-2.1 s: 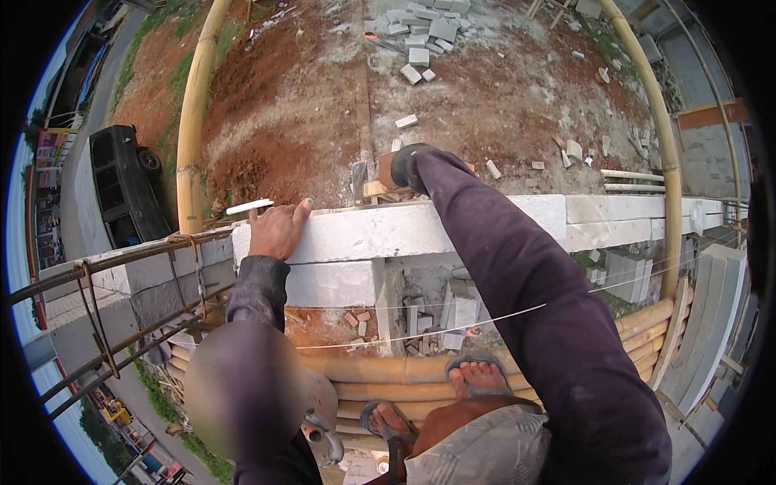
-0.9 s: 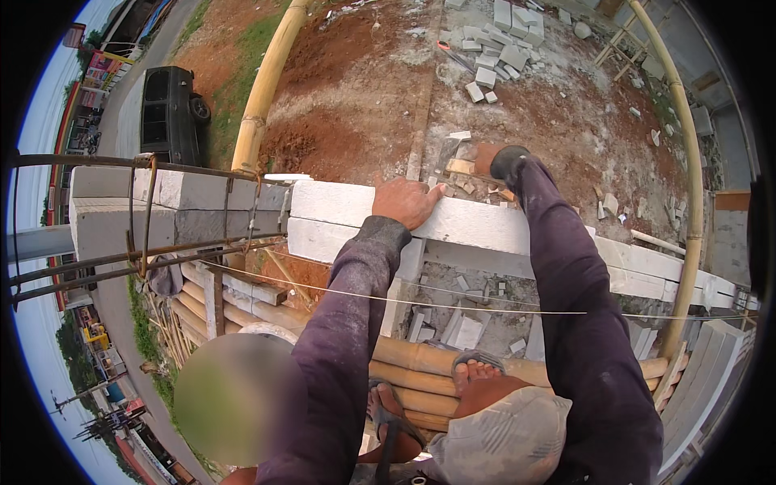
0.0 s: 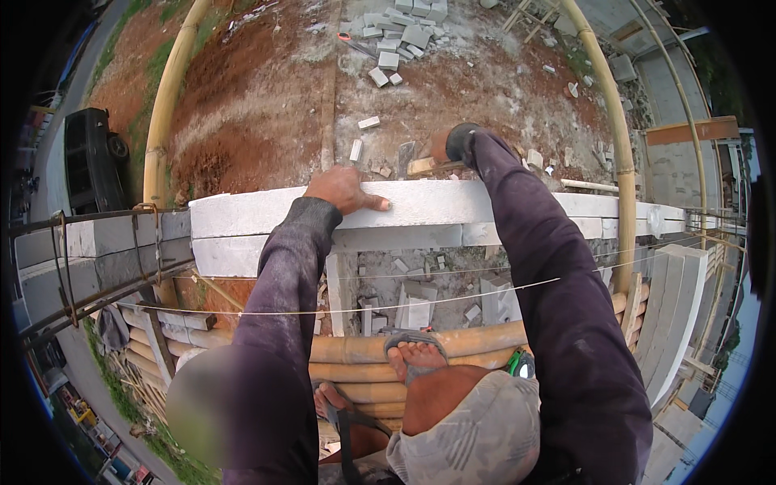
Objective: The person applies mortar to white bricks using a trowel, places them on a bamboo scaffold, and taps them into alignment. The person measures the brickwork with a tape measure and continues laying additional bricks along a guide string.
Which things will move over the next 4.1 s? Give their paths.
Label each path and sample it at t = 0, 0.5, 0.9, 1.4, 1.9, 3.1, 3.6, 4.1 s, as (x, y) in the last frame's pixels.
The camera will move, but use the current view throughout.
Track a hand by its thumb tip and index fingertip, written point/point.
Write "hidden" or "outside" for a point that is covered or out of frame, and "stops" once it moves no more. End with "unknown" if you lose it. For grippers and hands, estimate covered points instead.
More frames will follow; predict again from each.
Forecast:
hatchet with wooden handle: (417, 164) (410, 163) (424, 120) (424, 221) (309, 214) (348, 279) (298, 259) (308, 263)
left hand: (385, 209)/(355, 187) (385, 210)/(354, 185) (378, 214)/(355, 188) (338, 211)/(336, 175) (245, 219)/(245, 185) (229, 285)/(222, 245) unknown
right hand: (436, 162)/(444, 157) (434, 168)/(439, 167) (452, 163)/(457, 144) (441, 260)/(442, 234) (347, 248)/(339, 224) (374, 314)/(368, 292) (326, 285)/(325, 265) (337, 295)/(329, 271)

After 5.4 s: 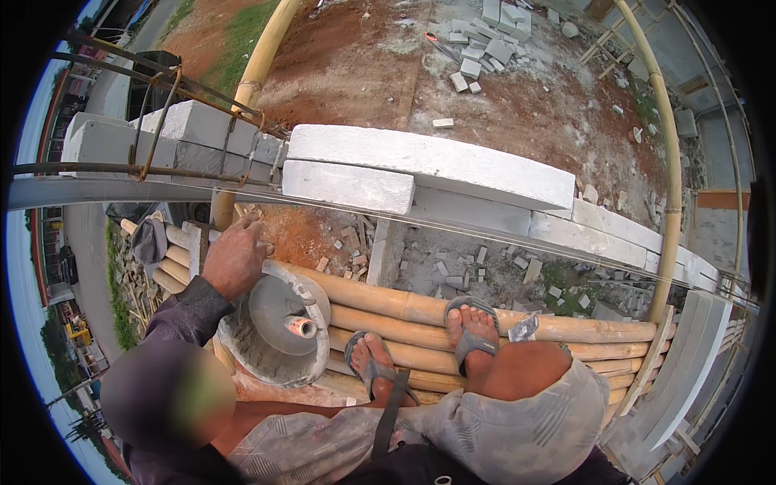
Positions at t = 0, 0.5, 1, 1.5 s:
left hand: (265, 250)/(262, 226) (204, 313)/(199, 301) (301, 423)/(293, 416) outside
right hand: (457, 318)/(464, 310) (469, 308)/(476, 301) (569, 304)/(573, 289) (541, 318)/(541, 298)

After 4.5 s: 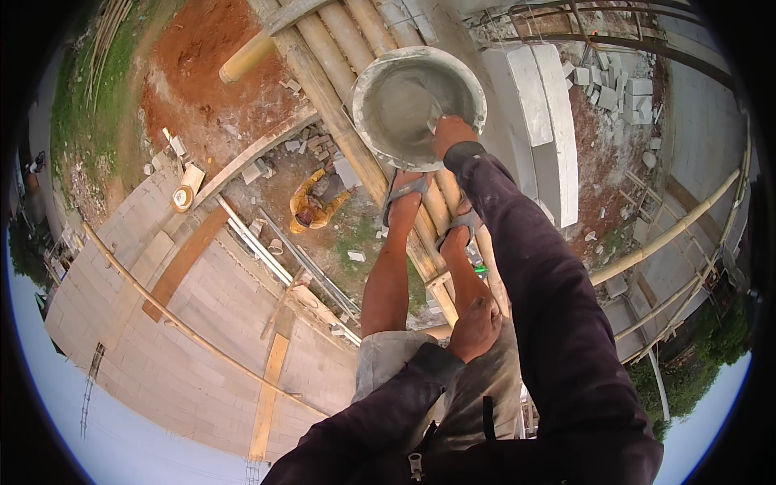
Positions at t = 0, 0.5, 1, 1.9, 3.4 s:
mortar trowel: (433, 120) (450, 129) (442, 134) (442, 134) hidden
left hand: (494, 316)/(490, 311) (455, 257)/(447, 248) (379, 289)/(373, 289) (393, 297)/(394, 301) (340, 424)/(345, 410)
right hand: (437, 135)/(440, 131) (461, 138)/(470, 135) (448, 131)/(447, 121) (362, 149)/(361, 130) (245, 321)/(268, 300)

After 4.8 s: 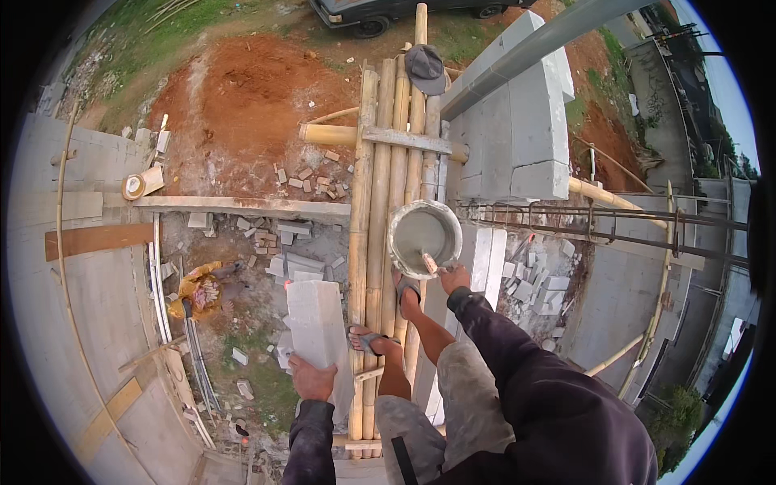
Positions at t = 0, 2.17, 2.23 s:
mortar trowel: (428, 261) (467, 216) (472, 210)
white lightweight brick: (319, 339) (326, 179) (320, 180)
left hand: (333, 372)/(294, 360) (303, 217)/(274, 183) (296, 219)/(270, 188)
right hand: (443, 271)/(448, 268) (442, 209)/(446, 214) (445, 188)/(450, 192)

